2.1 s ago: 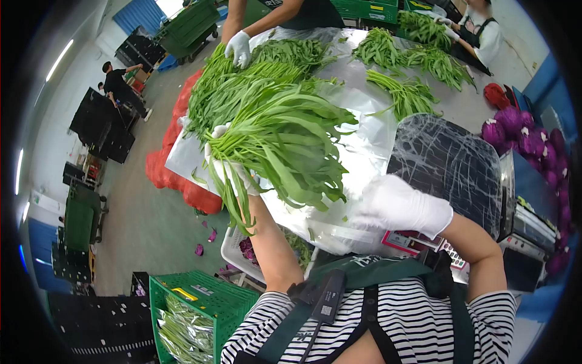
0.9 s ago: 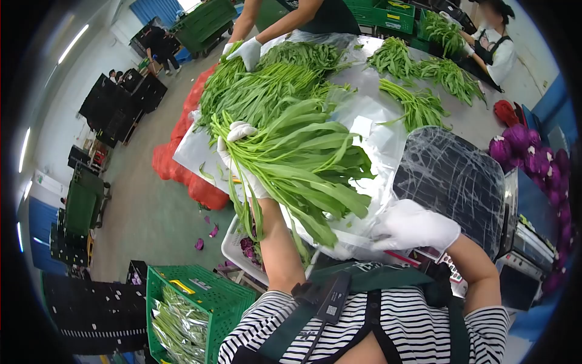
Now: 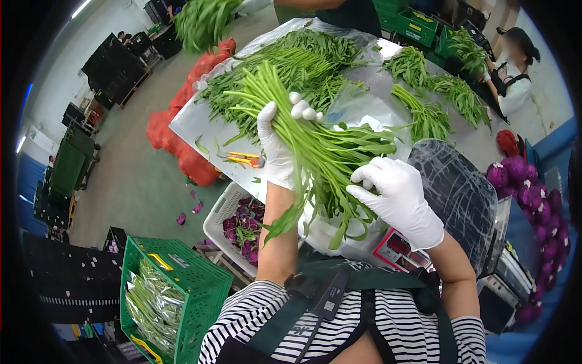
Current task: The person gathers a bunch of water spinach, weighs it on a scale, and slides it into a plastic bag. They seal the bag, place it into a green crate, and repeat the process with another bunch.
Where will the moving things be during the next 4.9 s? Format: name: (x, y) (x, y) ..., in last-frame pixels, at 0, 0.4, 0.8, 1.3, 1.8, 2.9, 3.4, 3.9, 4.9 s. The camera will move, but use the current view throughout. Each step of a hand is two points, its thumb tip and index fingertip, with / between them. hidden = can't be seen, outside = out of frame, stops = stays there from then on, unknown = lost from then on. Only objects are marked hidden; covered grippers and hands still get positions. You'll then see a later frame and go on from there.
large water spinach bunch: (318, 153) (327, 153) (336, 159) (282, 140) (332, 141) (411, 113) (370, 144) (497, 128) (448, 198)
left hand: (268, 105)/(290, 99) (296, 108)/(317, 108) (308, 111)/(324, 110) (210, 116)/(218, 112) (369, 161)/(374, 146) (382, 206)/(387, 181) (405, 160)/(406, 154) (482, 178)/(470, 174) (432, 200)/(440, 178)
right hand: (355, 189)/(362, 183) (372, 158)/(371, 156) (406, 111)/(390, 116) (394, 238)/(391, 227) (385, 160)/(346, 173) (415, 149)/(421, 131) (397, 176)/(403, 143) (497, 246)/(506, 235) (406, 107)/(414, 101)

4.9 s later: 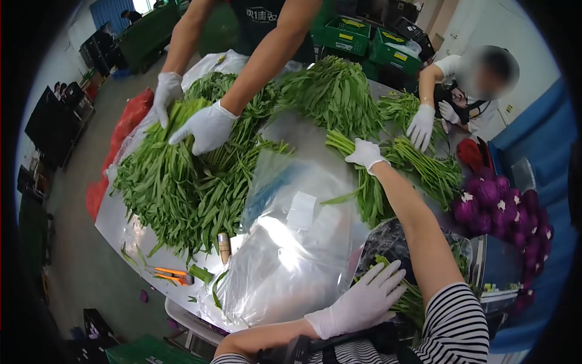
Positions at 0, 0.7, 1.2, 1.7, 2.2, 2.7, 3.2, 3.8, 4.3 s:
large water spinach bunch: (414, 298) (418, 302) (418, 319) stops
medium water spinach bunch: (366, 173) (390, 140) (455, 173) (471, 238) (479, 243) (475, 203) (458, 268) (291, 357) (306, 357)
left hand: (394, 314)/(403, 284) (396, 315)/(405, 290) (370, 341)/(382, 329) (374, 363)/(364, 337) (376, 352)/(380, 317) (361, 348)/(363, 319) outside/(334, 337) outside/(299, 358) (278, 362)/(325, 352)
right hand: (348, 159)/(357, 146) (385, 118)/(384, 113) (504, 130)/(499, 122) (536, 186)/(533, 173) (535, 196)/(529, 198) (523, 182)/(518, 180) (484, 247)/(478, 223) outside/(344, 333) outside/(200, 337)

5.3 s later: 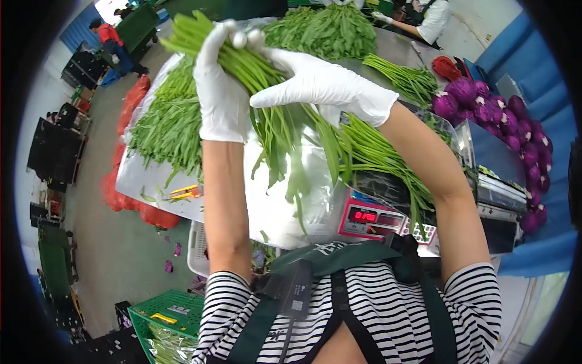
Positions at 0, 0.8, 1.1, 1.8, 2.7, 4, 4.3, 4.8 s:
large water spinach bunch: (391, 159) (391, 159) (391, 159) (391, 159) (407, 154) (407, 163) stops
medium water spinach bunch: (259, 86) (402, 149) (395, 149) hidden hidden hidden hidden hidden
small water spinach bunch: hidden hidden hidden hidden (401, 80) (441, 18) (449, 36) (461, 69)
left hand: (218, 28)/(229, 30) (339, 98)/(335, 88) (327, 115)/(327, 111) (383, 149)/(380, 113) (387, 172)/(394, 138) (388, 87)/(389, 70) (378, 43)/(375, 41) (307, 19)/(316, 17)
right hand: (255, 98)/(249, 68) (410, 155)/(407, 141) (398, 165)/(400, 137) (410, 156)/(415, 119) (394, 79)/(396, 70) (436, 16)/(436, 16) (476, 19)/(466, 15) (500, 47)/(493, 43)

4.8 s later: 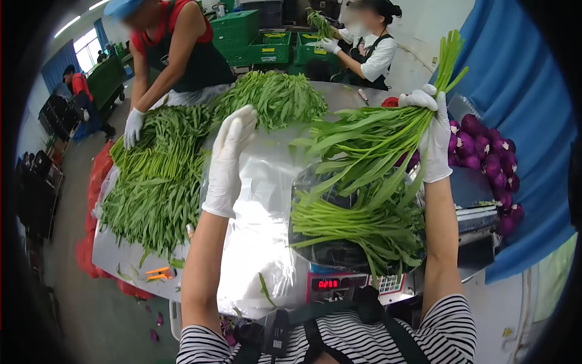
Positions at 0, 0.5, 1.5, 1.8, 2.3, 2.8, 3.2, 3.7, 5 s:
small water spinach bunch: (400, 132) (431, 173) (397, 159) (348, 210) (350, 214) hidden hidden hidden hidden
left hand: (237, 121)/(250, 109) (330, 235)/(326, 204) (278, 221)/(275, 204) (271, 231)/(267, 213) (281, 229)/(277, 212) (274, 230)/(270, 212) (307, 232)/(304, 206) (337, 233)/(332, 198) (335, 234)/(332, 202)
right hand: (442, 92)/(434, 92) (489, 135)/(481, 139) (418, 195)/(418, 182) (344, 222)/(346, 206) (347, 222)/(352, 208) (359, 215)/(362, 201) (366, 223)/(370, 200) (357, 156)/(359, 144) (367, 109)/(366, 107)

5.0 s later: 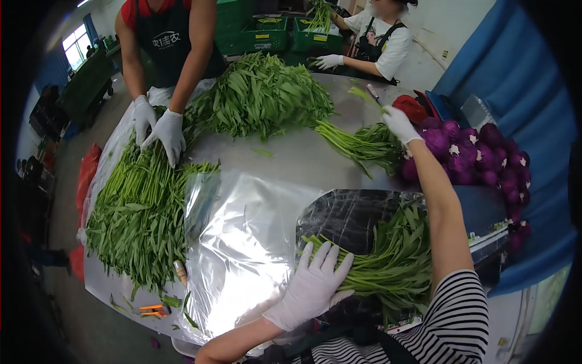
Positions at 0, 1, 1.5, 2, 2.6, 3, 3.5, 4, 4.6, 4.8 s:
large water spinach bunch: (382, 268) (389, 298) (389, 298) (389, 298) (389, 298) (389, 298) (389, 298) (389, 298) (401, 278) (408, 277)
few water spinach stalks: (387, 114) (481, 190) (432, 275) (407, 311) (386, 327) (423, 299) (364, 268) hidden hidden hidden
scratched black plastic sheet: (355, 232) (355, 232) (355, 232) (355, 232) (355, 232) (355, 232) (355, 232) (355, 232) (370, 232) (368, 228)
small green stem scrap: hidden hidden hidden hidden (355, 341) (243, 328) hidden hidden hidden hidden
left hand: (350, 291)/(348, 254) (357, 300)/(348, 260) (397, 328)/(403, 298) (380, 330)/(370, 335) (343, 345)/(333, 341) (229, 345)/(223, 332) (209, 304)/(207, 303) (143, 346)/(127, 336) (348, 318)/(354, 313) (358, 302)/(365, 299)
right hand: (384, 115)/(382, 111) (527, 148)/(519, 133) (485, 213)/(466, 190) (439, 278)/(418, 264) (392, 329)/(359, 303) (428, 317)/(418, 304) (369, 276)/(368, 264) (432, 282)/(442, 255) (368, 299)/(383, 263) (370, 293)/(382, 262)

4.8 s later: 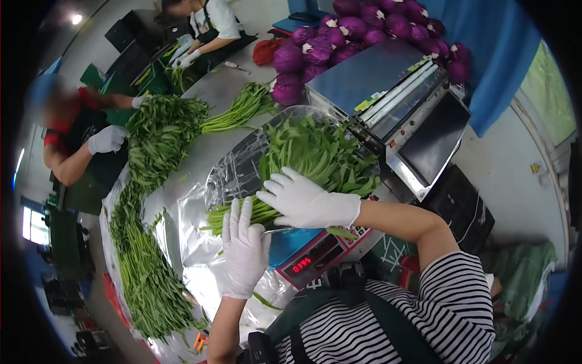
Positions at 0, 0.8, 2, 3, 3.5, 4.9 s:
large water spinach bunch: (286, 187) (266, 184) (264, 185) (239, 210) (240, 223) (257, 285)
scratched black plastic sheet: (246, 173) (212, 178) (251, 214) (267, 213) (275, 228) (258, 311)
left hand: (265, 235)/(260, 229) (256, 216)/(247, 200) (251, 199)/(244, 202) (286, 211)/(263, 185) (288, 218)/(268, 196) (261, 315)/(256, 311)
right hand: (278, 220)/(261, 191) (239, 161)/(228, 139) (247, 162)/(252, 154) (305, 206)/(261, 170) (311, 204)/(270, 182) (286, 310)/(277, 282)

